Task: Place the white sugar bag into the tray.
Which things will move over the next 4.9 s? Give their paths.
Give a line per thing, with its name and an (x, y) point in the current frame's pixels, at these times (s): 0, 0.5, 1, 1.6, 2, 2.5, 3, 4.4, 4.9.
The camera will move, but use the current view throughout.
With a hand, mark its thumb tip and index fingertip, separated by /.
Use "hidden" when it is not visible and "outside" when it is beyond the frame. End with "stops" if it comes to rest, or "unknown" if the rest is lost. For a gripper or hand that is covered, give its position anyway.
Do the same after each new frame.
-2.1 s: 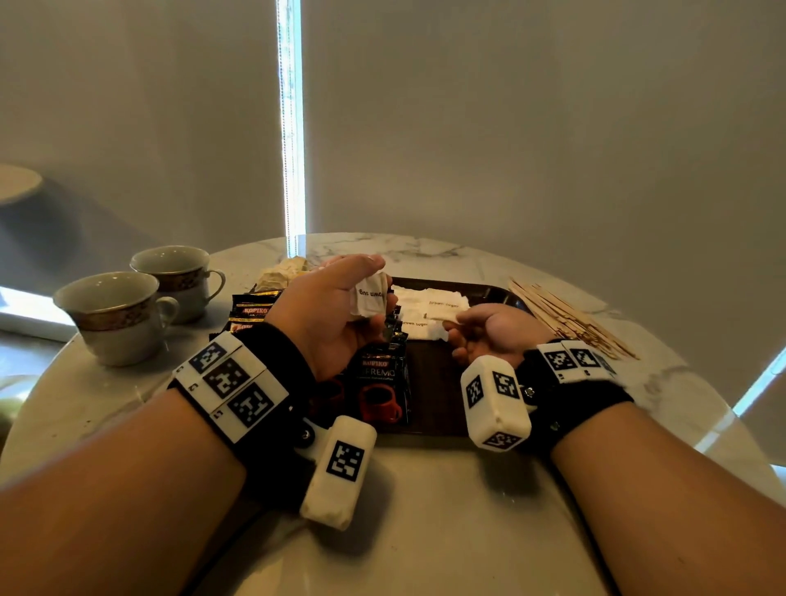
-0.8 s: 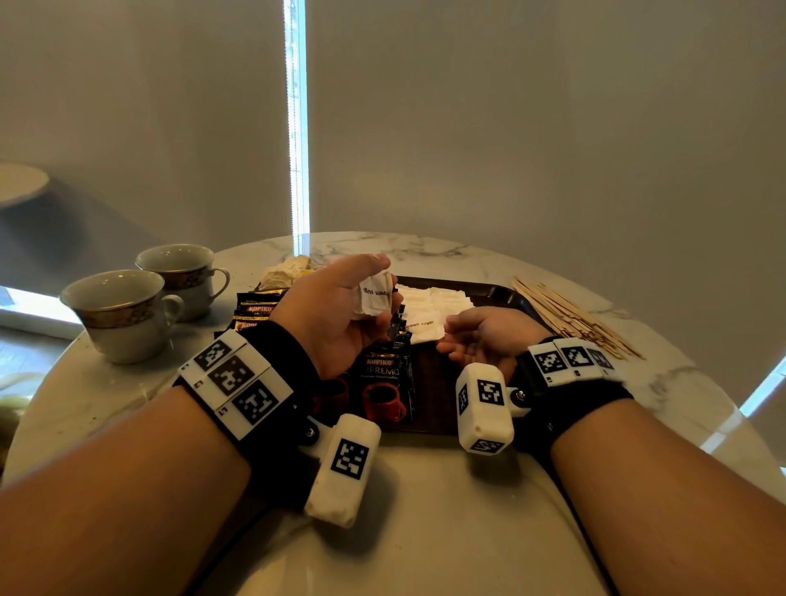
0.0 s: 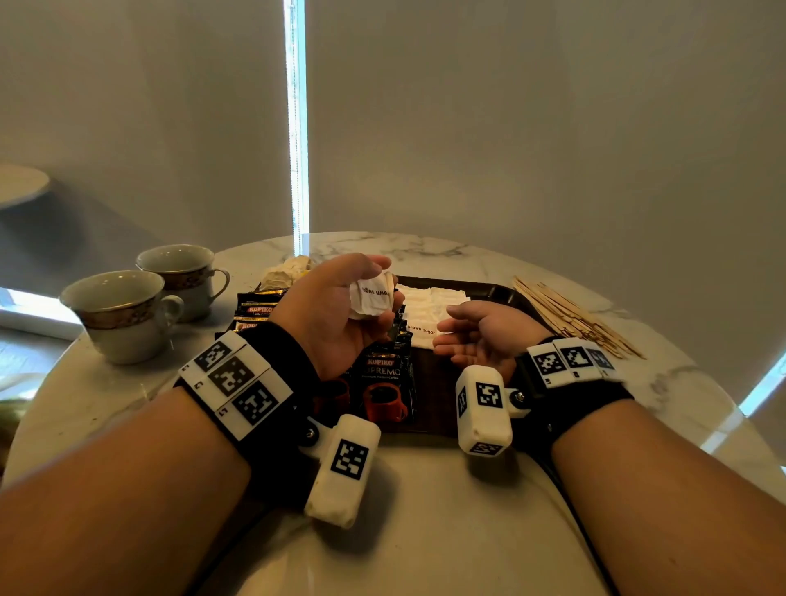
bunch of white sugar packets: (372, 294) (373, 293) (373, 294) (381, 307) (382, 313) (389, 319) (386, 303) (377, 301) (376, 301)
white sugar packet: hidden hidden hidden (413, 278) (419, 276) (428, 311) (437, 268) (468, 328) (468, 331)
left hand: (377, 271)/(395, 263) (377, 272)/(395, 264) (377, 273)/(395, 265) (402, 281)/(407, 261) (399, 287)/(408, 268) (421, 282)/(413, 283) (403, 267)/(400, 266) (393, 268)/(394, 263) (393, 267)/(394, 263)
right hand: (447, 309)/(437, 331) (442, 311)/(440, 337) (444, 308)/(440, 334) (418, 294)/(419, 293) (442, 268)/(440, 272) (437, 271)/(427, 279) (443, 277)/(441, 273) (478, 325)/(470, 327) (481, 321)/(476, 329)

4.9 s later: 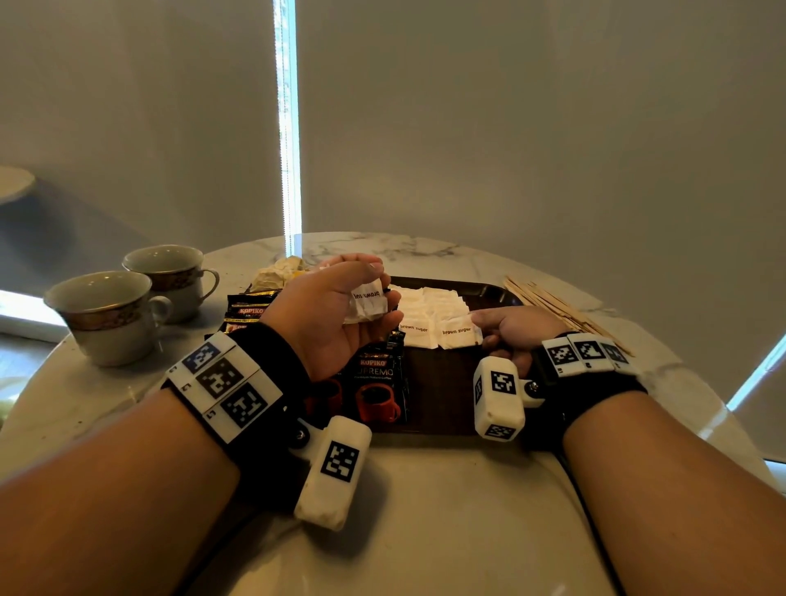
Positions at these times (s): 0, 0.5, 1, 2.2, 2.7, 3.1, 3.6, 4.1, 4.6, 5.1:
bunch of white sugar packets: (366, 301) (367, 301) (367, 303) (374, 300) (371, 312) (367, 308) (355, 295) (353, 292) (349, 289) (355, 291)
white sugar packet: hidden hidden hidden (430, 269) (417, 288) (412, 285) (453, 284) (427, 335) (420, 336) (419, 343)
left hand: (383, 267)/(384, 262) (383, 269)/(384, 262) (383, 270)/(384, 264) (383, 285)/(395, 258) (404, 278)/(402, 272) (395, 269)/(390, 266) (375, 253)/(370, 261) (370, 252)/(368, 258) (367, 248)/(366, 257) (357, 277)/(376, 255)
right hand: (472, 321)/(467, 329) (481, 308)/(478, 323) (476, 302)/(464, 323) (438, 273)/(420, 267) (420, 272)/(411, 268) (422, 279)/(423, 274) (468, 286)/(463, 287) (444, 330)/(437, 329) (444, 328)/(433, 325) (443, 314)/(434, 320)

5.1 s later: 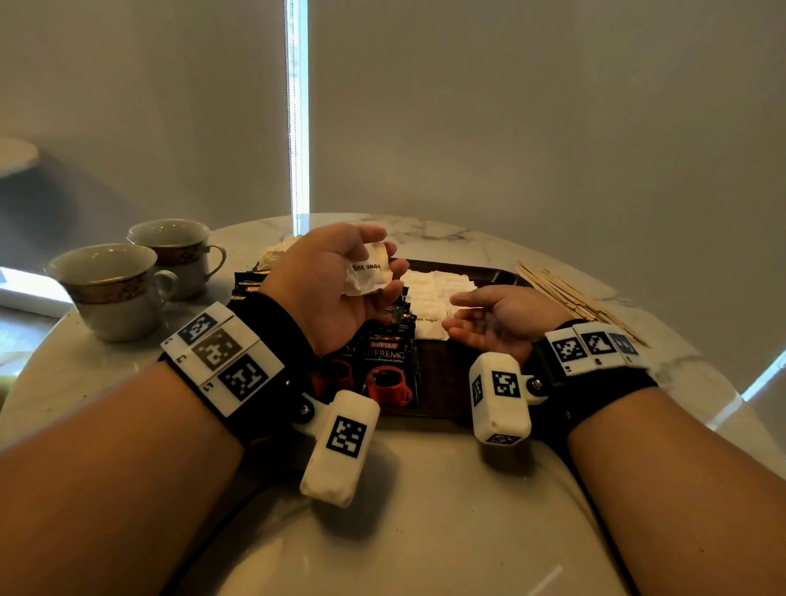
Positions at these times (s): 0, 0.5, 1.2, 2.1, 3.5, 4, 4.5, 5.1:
bunch of white sugar packets: (367, 270) (368, 270) (380, 291) (375, 287) (374, 286) stops
white sugar packet: hidden hidden (425, 262) (466, 264) (481, 311) (475, 323) (475, 327) (472, 331)
left hand: (370, 255)/(391, 233) (372, 254)/(390, 235) (416, 253)/(417, 239) (408, 257)/(408, 247) (403, 252)/(400, 253) (401, 249)/(400, 253) (397, 249)/(396, 251) (369, 274)/(398, 243)
right hand: (456, 297)/(446, 304) (450, 292)/(440, 316) (466, 240)/(443, 258) (469, 247)/(464, 235) (493, 300)/(488, 305) (481, 309)/(474, 318) (486, 315)/(478, 316) (487, 312)/(486, 324)

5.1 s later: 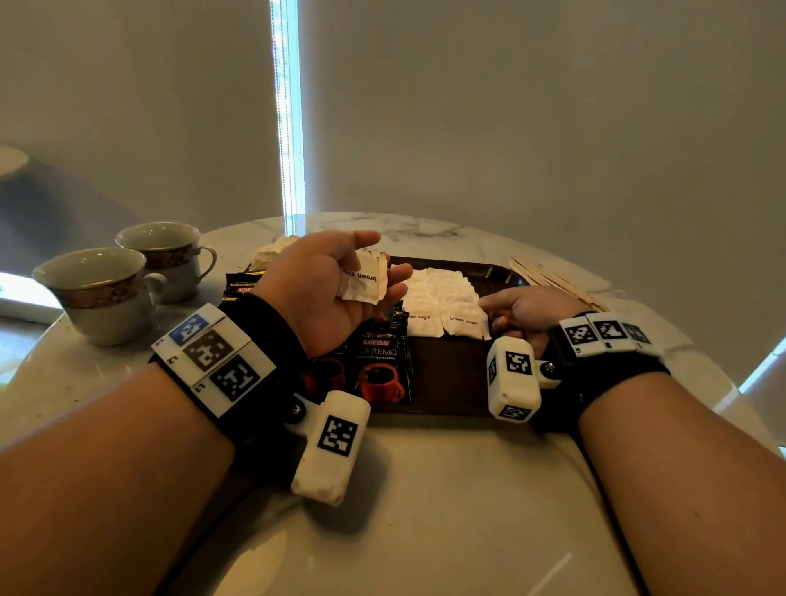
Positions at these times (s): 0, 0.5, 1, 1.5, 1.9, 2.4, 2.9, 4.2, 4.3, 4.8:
bunch of white sugar packets: (364, 278) (374, 290) (376, 293) (380, 295) (379, 306) (363, 281) (357, 278) (361, 283) stops
white sugar packet: hidden (395, 245) (408, 249) (446, 253) (438, 281) (446, 261) (434, 320) (426, 325) (425, 325) (426, 334)
left hand: (359, 272)/(387, 240) (397, 254)/(397, 244) (401, 264)/(399, 250) (384, 283)/(405, 251) (415, 273)/(414, 264) (387, 242)/(390, 246) (379, 238)/(386, 245) (380, 245)/(391, 246) (376, 249)/(389, 243) (370, 254)/(387, 243)
right hand: (480, 306)/(479, 318) (474, 225)/(463, 250) (431, 261)/(428, 262) (461, 240)/(453, 234) (428, 251)/(426, 243) (456, 262)/(464, 262) (448, 310)/(442, 316) (451, 320)/(441, 310) (452, 318)/(439, 310) (449, 300)/(444, 309)

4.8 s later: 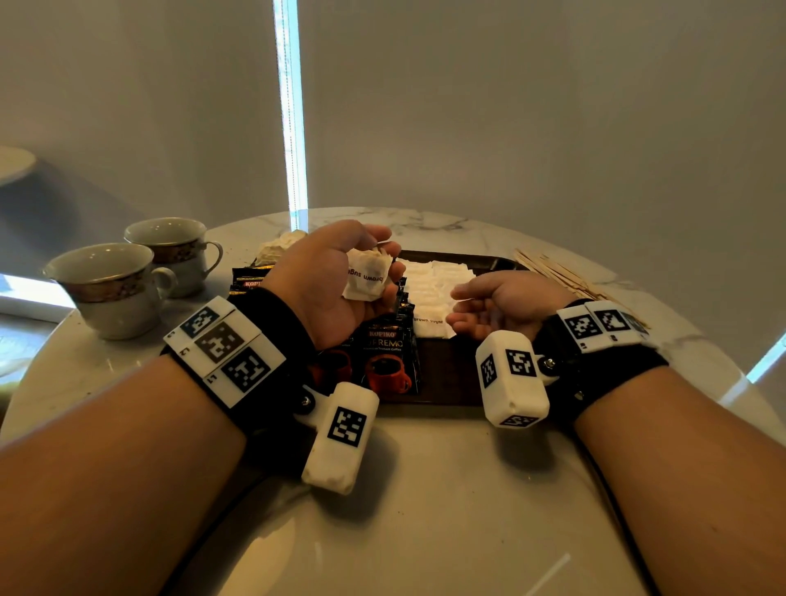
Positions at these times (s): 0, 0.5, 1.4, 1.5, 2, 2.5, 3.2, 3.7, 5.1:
bunch of white sugar packets: (367, 275) (372, 272) (382, 276) (381, 271) (379, 288) (376, 298) (370, 281) (368, 280) (378, 277)
white sugar packet: hidden hidden (433, 243) (442, 250) (422, 261) (423, 279) (471, 226) (478, 303) (472, 322)
left hand: (376, 246)/(392, 235) (362, 266)/(395, 232) (394, 258)/(402, 229) (382, 268)/(402, 228) (417, 258)/(409, 248) (416, 252)/(416, 256) (401, 232)/(401, 235) (398, 233)/(400, 237) (373, 274)/(394, 240)
right hand: (455, 292)/(450, 301) (450, 286)/(447, 308) (441, 253)/(436, 247) (449, 245)/(447, 242) (424, 250)/(430, 247) (427, 252)/(422, 252) (482, 226)/(476, 227) (486, 297)/(481, 307) (487, 312)/(489, 320)

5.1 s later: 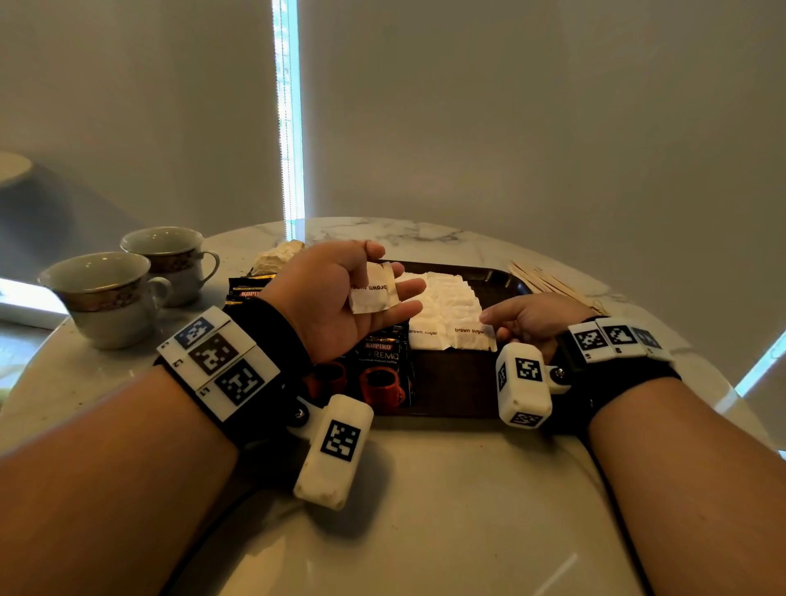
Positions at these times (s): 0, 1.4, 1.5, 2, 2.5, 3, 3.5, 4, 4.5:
white sugar packet: hidden (428, 270) (431, 280) (422, 264) (446, 282) (436, 330) (430, 332) (433, 342) (433, 342)
white sugar packet: hidden (370, 285) (374, 290) (379, 285) (362, 278) (362, 278) (360, 278) (362, 278) (392, 260)
left hand: (368, 285)/(390, 253) (405, 237)/(401, 250) (409, 244)/(406, 255) (393, 253)/(396, 260) (377, 233)/(382, 247) (379, 235)/(382, 249) (380, 240)/(381, 247) (362, 259)/(379, 244) (398, 251)/(390, 225)
right hand: (481, 323)/(484, 332) (446, 255)/(447, 255) (442, 257)/(436, 252) (428, 254)/(419, 257) (458, 286)/(463, 283) (450, 319)/(443, 323) (447, 322)/(440, 329) (447, 318)/(447, 329) (439, 262)/(438, 270)

